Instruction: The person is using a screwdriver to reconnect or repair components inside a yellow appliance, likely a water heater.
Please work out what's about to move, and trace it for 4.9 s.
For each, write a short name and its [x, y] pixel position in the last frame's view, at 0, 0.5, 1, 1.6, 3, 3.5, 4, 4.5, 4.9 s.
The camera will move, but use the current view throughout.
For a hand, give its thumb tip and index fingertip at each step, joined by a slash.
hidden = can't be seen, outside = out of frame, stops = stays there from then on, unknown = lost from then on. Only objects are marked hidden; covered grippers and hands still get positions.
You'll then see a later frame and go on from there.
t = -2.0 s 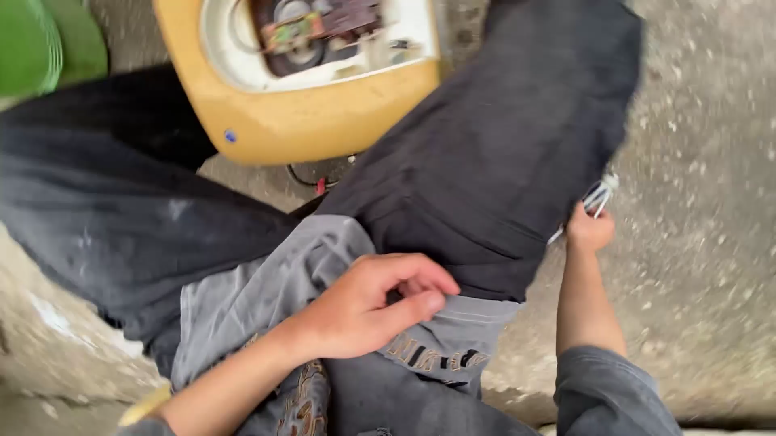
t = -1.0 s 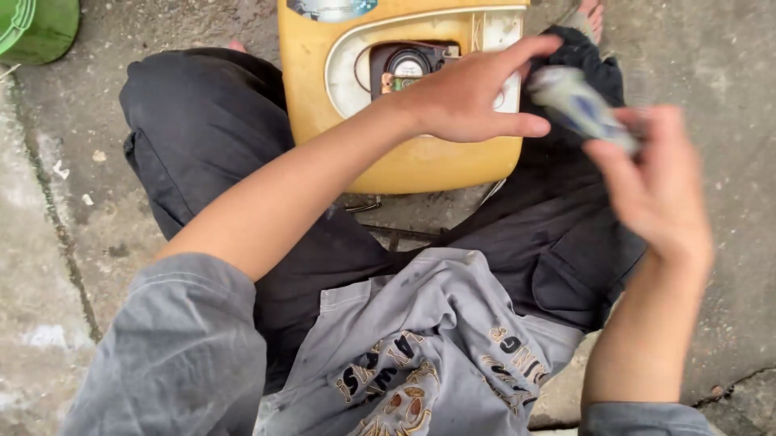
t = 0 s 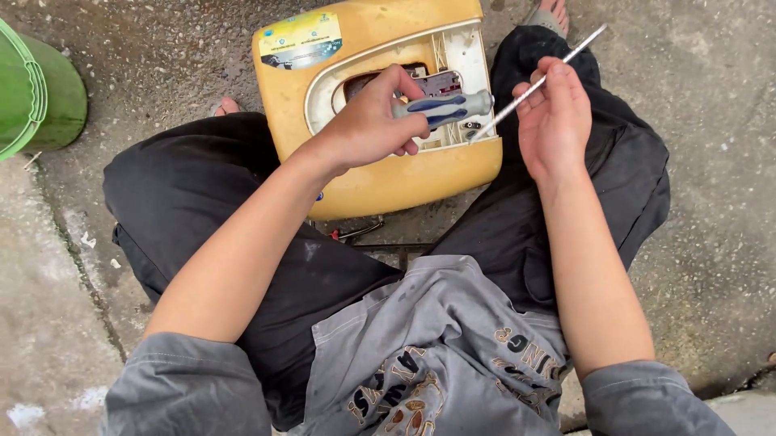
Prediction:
blue and grey screwdriver handle: [441, 109] [436, 116] [433, 108] [438, 111] [389, 102] [397, 115] [393, 117] [401, 115] [400, 117]
metal screwdriver shaft: [538, 82] [546, 83] [548, 80] [546, 76] [458, 90] [456, 111] [451, 120] [454, 119] [459, 120]
left hand: [418, 128]/[417, 102] [413, 126]/[411, 113] [410, 126]/[407, 111] [417, 115]/[415, 113] [385, 106]/[388, 102] [395, 123]/[392, 104] [392, 125]/[384, 104] [399, 122]/[393, 100] [399, 124]/[392, 103]
right hand: [558, 70]/[545, 66] [572, 71]/[561, 68] [577, 69]/[564, 66] [569, 68]/[555, 63] [471, 125]/[461, 118] [465, 131]/[463, 121] [470, 116]/[470, 111] stops

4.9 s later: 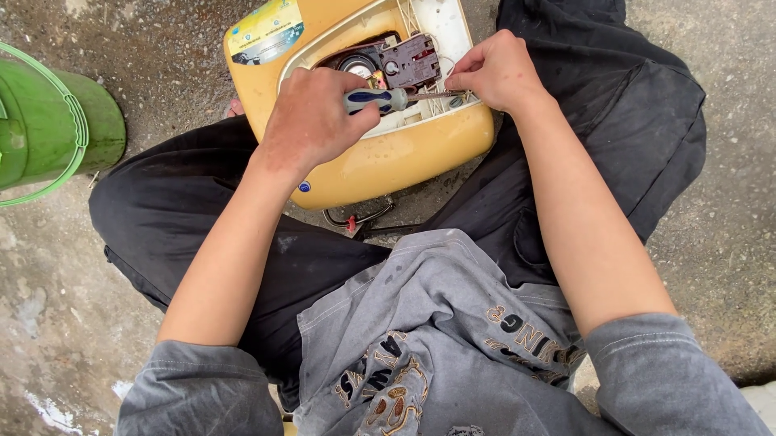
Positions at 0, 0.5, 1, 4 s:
blue and grey screwdriver handle: [370, 102] [388, 105] [405, 108] [429, 69]
metal screwdriver shaft: [434, 94] [456, 91] [435, 92] hidden
left hand: [368, 110]/[361, 88] [401, 122]/[444, 86] [374, 124]/[408, 101] [439, 83]/[433, 35]
right hand: [454, 86]/[456, 76] [457, 86]/[459, 76] [452, 87]/[453, 75] [427, 95]/[420, 66]

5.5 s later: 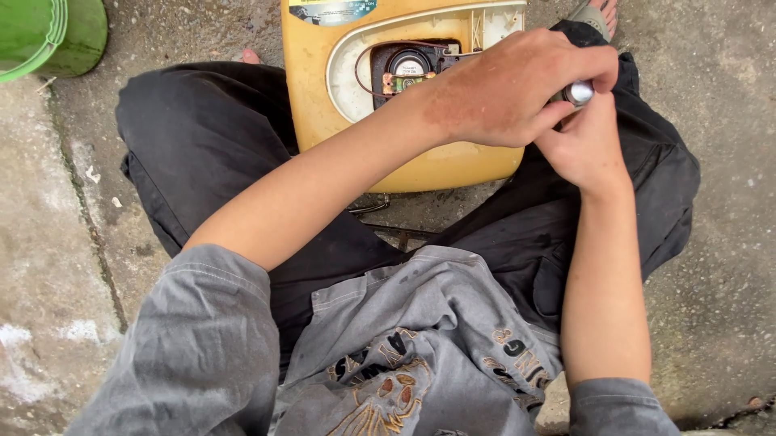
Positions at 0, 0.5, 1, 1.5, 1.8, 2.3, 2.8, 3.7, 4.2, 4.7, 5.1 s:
blue and grey screwdriver handle: [578, 93] [578, 98] [577, 83] [576, 94] [578, 84] [578, 97] [574, 79] [559, 92] [556, 73] [536, 68] [537, 52]
left hand: [561, 108]/[595, 88] [559, 98]/[599, 95] [561, 92]/[613, 63] [569, 95]/[596, 93] [583, 99]/[596, 64] [576, 111]/[587, 93] [567, 95]/[599, 58] [552, 102]/[551, 81] [559, 90]/[560, 54] [527, 79]/[527, 54] [532, 62]/[522, 36]
right hand: [528, 99]/[541, 78] [531, 117]/[540, 80] [528, 109]/[542, 67] [526, 110]/[544, 58] [527, 110]/[533, 100] [536, 111]/[539, 101] [520, 117]/[531, 114] [515, 126]/[527, 96] [508, 123]/[512, 118] [504, 130]/[501, 121] [504, 133]/[501, 124]

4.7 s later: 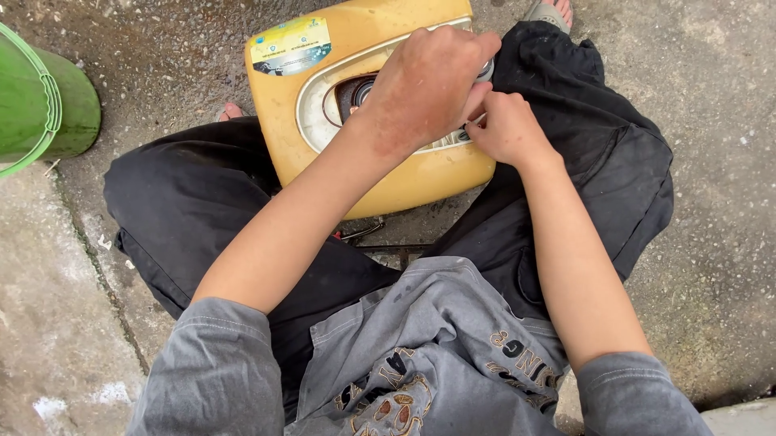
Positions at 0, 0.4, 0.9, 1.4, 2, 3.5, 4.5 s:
blue and grey screwdriver handle: [485, 70] [485, 54] [482, 56] [485, 92] hidden hidden hidden
left hand: [480, 82]/[473, 60] [484, 64]/[467, 43] [482, 64]/[463, 45] [474, 90]/[504, 76] [492, 99]/[506, 94] [511, 100]/[504, 41] [507, 102]/[493, 62]
right hand: [479, 128]/[476, 120] [479, 131]/[476, 122] [477, 129]/[472, 122] [479, 129]/[472, 118] [471, 129]/[467, 117] [481, 117]/[471, 101] [478, 114]/[471, 97]

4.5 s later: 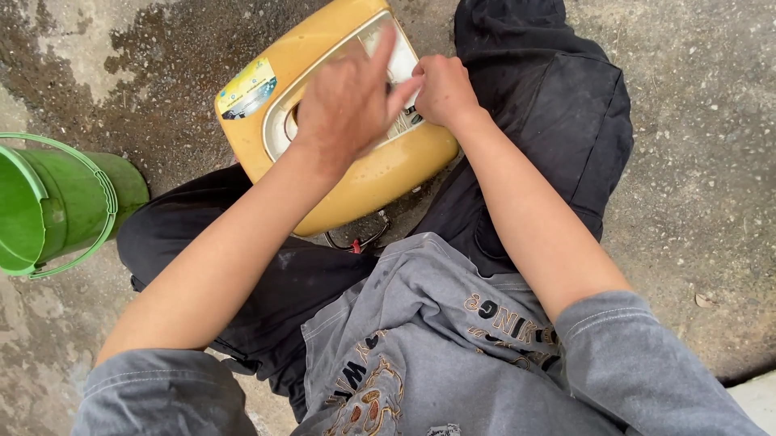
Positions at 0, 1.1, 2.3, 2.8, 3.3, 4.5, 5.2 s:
blue and grey screwdriver handle: hidden hidden [320, 168] [310, 183] [324, 177] [315, 157] [321, 155]
metal screwdriver shaft: hidden hidden [318, 110] [300, 124] [317, 120] [344, 114] [346, 120]
left hand: [412, 75]/[381, 47] [351, 169]/[375, 126] [326, 185]/[308, 132] [321, 200]/[295, 151] [333, 194]/[309, 147] [312, 178]/[319, 135] [308, 169]/[329, 134]
right hand: [432, 95]/[420, 82] [433, 93]/[419, 77] [537, 148]/[544, 130] [556, 173]/[556, 172] [568, 176]/[572, 181] [718, 107]/[727, 100] [472, 116]/[469, 110]

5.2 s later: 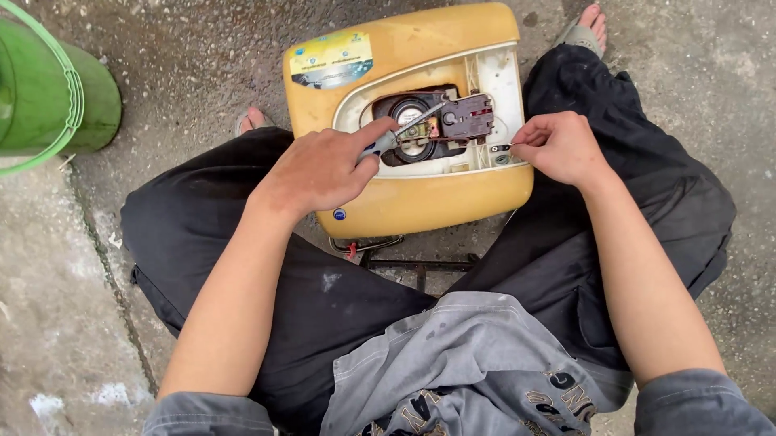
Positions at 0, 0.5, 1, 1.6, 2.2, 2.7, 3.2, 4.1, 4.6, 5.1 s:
blue and grey screwdriver handle: [377, 145] [379, 147] [386, 145] [390, 146] [431, 163] [463, 149] [463, 147] [519, 81] hidden hidden
metal screwdriver shaft: [420, 119] [419, 119] [426, 118] [427, 122] [470, 147] [492, 143] [495, 141] hidden hidden hidden
left hand: [362, 158]/[390, 125] [363, 161]/[390, 125] [369, 157]/[396, 123] [373, 159]/[400, 126] [412, 169]/[440, 145] [451, 156]/[454, 138] [452, 157]/[461, 131] [521, 96]/[509, 104] unknown
right hand: [521, 151]/[519, 143] [524, 145]/[520, 139] [521, 143]/[517, 135] [521, 143]/[517, 135] [515, 143]/[515, 133] [510, 144]/[508, 137] [509, 143]/[506, 134] [526, 133]/[533, 134] [527, 142]/[530, 132] [523, 132]/[524, 107]

